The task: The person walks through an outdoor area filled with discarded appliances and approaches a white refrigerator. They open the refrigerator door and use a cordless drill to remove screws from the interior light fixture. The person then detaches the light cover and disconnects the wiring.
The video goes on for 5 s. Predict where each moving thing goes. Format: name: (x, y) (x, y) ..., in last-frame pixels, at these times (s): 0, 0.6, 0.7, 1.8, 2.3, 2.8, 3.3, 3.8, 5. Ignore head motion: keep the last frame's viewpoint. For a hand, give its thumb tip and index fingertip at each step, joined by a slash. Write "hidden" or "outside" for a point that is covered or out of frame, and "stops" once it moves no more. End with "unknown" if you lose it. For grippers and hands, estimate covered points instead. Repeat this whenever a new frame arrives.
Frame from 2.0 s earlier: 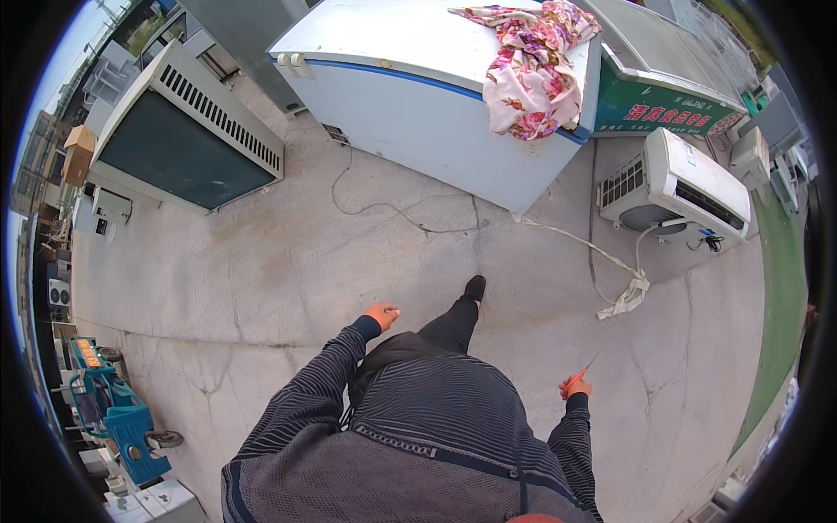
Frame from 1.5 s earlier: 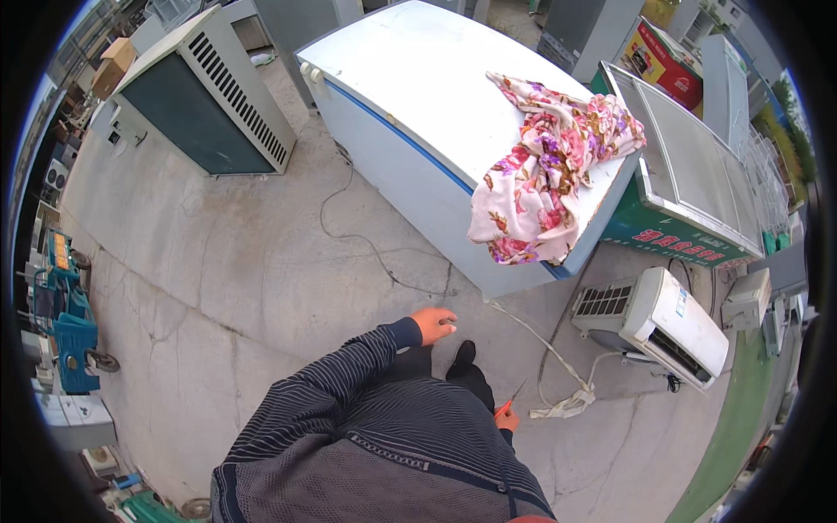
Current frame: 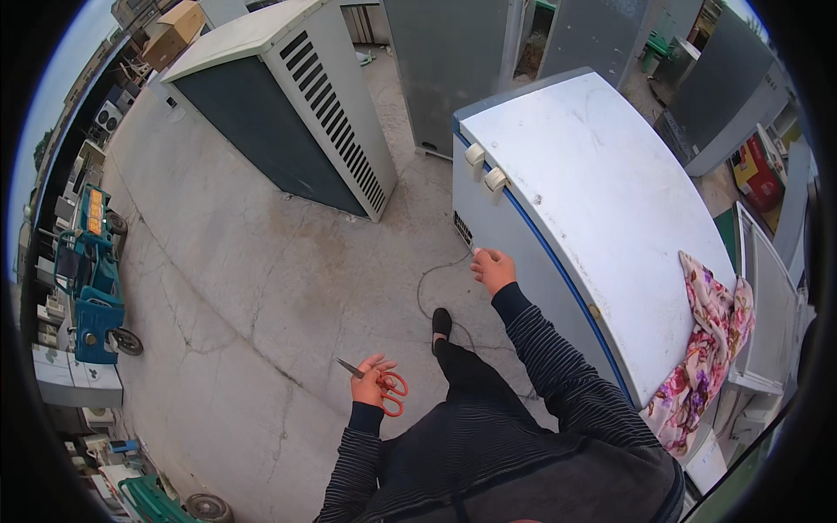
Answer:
white chest freezer: (588, 229) (589, 236) (593, 232) (567, 250) (558, 234) (530, 264) (508, 252) (525, 239) (498, 236)
orange-handled scissors: (377, 383) (458, 168) (454, 153) (470, 171) (470, 196) (378, 233) (270, 172) (248, 128) (351, 132)
left hand: (376, 368)/(379, 356) (465, 176)/(453, 156) (464, 166)/(455, 152) (476, 179)/(458, 176) (473, 197)/(454, 197) (389, 233)/(383, 242) (288, 177)/(286, 184) (266, 134)/(264, 138) (368, 131)/(371, 140)
right hand: (474, 248)/(474, 252) (480, 190)/(491, 208) (467, 175)/(479, 197) (481, 187)/(482, 208) (482, 206)/(487, 226) (460, 265)/(471, 280) (483, 301)/(467, 308) (459, 284)/(445, 296) (392, 229)/(390, 240)

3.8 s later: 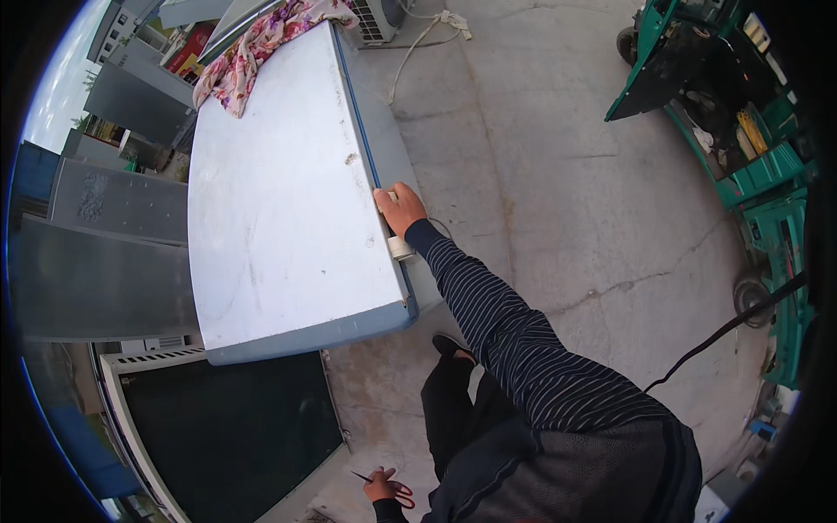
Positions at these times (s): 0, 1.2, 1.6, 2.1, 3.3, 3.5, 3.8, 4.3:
white chest freezer: (294, 196) (297, 234) (298, 268) (283, 311) (290, 286) stops
orange-handled scissors: (390, 489) (313, 400) (327, 431) (316, 463) (532, 210) (582, 164) (536, 82) outside
left hand: (380, 470)/(384, 470) (301, 381)/(306, 377) (305, 416)/(307, 406) (301, 450)/(303, 446) (544, 211)/(508, 169) (673, 179)/(680, 133) unknown
right hand: (374, 193)/(390, 201) (368, 285)/(377, 284) (365, 343)/(370, 337) (351, 422)/(360, 414) (526, 239)/(530, 236) (564, 177)/(568, 180) (534, 107)/(538, 110) (466, 8)/(476, 10)

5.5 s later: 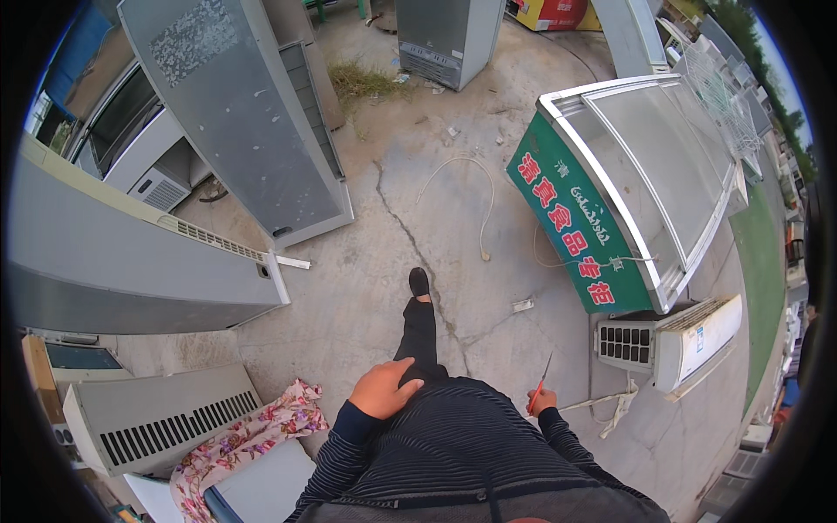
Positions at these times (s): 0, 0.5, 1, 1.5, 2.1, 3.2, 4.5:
orange-handled scissors: (539, 388) (527, 311) (529, 210) (537, 121) (552, 96) (558, 9) outside
left hand: (418, 382)/(408, 359) (404, 195)/(398, 182) (431, 110)/(422, 110) (451, 60)/(443, 63) (488, 24)/(482, 26) (543, 12)/(536, 15) outside
right hand: (526, 394)/(526, 398) (515, 318)/(516, 323) (519, 213)/(523, 213) (529, 121)/(531, 122) (545, 95)/(548, 99) (554, 8)/(555, 12) outside

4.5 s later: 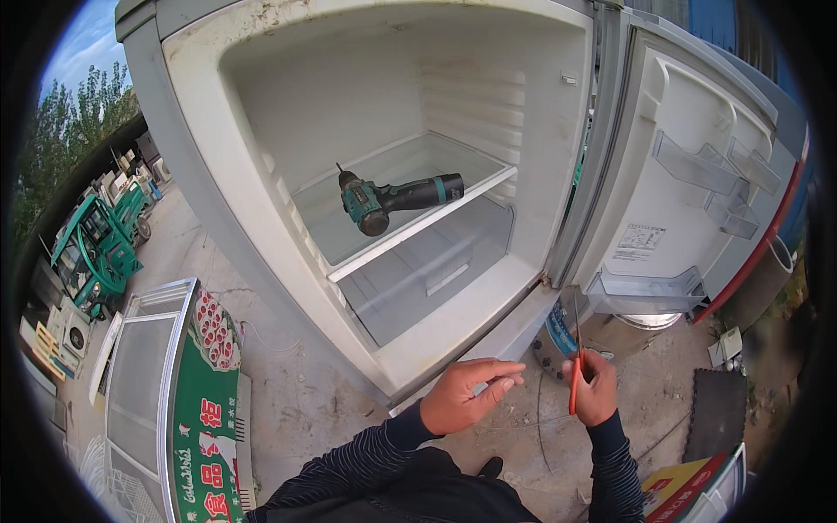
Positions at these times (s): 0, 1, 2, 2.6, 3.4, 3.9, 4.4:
orange-handled scissors: (578, 360) (466, 76) (452, 81) (469, 64) (502, 42) (485, 48) (497, 36)
left hand: (507, 387)/(520, 368) (495, 108)/(477, 97) (440, 94)/(463, 90) (465, 64)/(493, 90) (341, 76)/(305, 83) (358, 46)/(322, 55) (363, 37)/(356, 40)
right hand: (565, 364)/(571, 369) (467, 102)/(494, 113) (464, 118)/(469, 122) (480, 86)/(487, 78) (503, 38)/(495, 40) (491, 62)/(497, 54) (496, 42)/(507, 59)

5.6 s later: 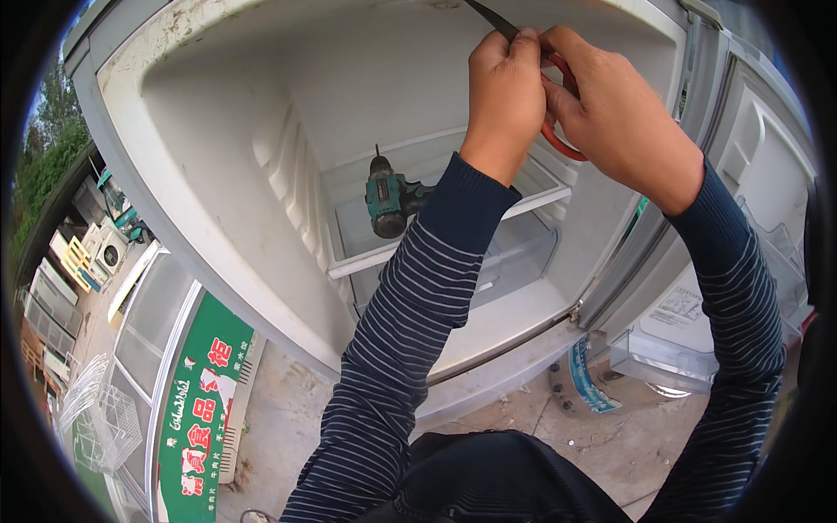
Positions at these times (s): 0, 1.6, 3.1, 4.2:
orange-handled scissors: (539, 63) (578, 12) hidden (479, 70)
left hand: (528, 37)/(551, 48) (510, 204)/(483, 189) (540, 57)/(512, 24) (448, 27)/(458, 40)
right hand: (555, 80)/(552, 54) (613, 34)/(615, 51) (608, 46)/(618, 55) (509, 93)/(513, 83)

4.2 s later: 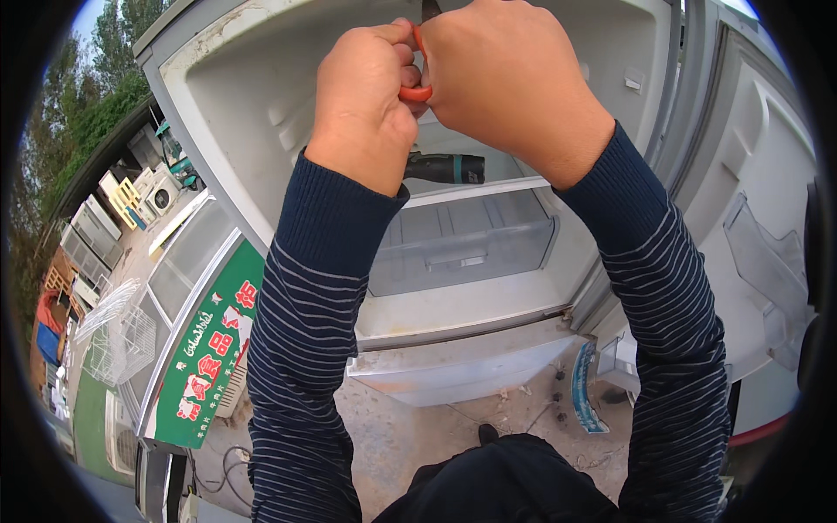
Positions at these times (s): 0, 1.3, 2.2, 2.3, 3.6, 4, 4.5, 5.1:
orange-handled scissors: (422, 55) outside outside outside hidden hidden hidden hidden
teal cordless drill: (438, 167) (394, 164) (544, 133) (545, 132) (622, 45) (614, 51) (543, 65) (484, 164)
left hand: (401, 24)/(408, 33) outside outside outside outside outside outside outside
right hand: (447, 71)/(450, 63) (410, 182)/(424, 162) (512, 151)/(510, 156) (511, 150)/(509, 155) (584, 88)/(592, 98) (576, 90)/(581, 96) (549, 114)/(543, 110) (497, 189)/(505, 171)

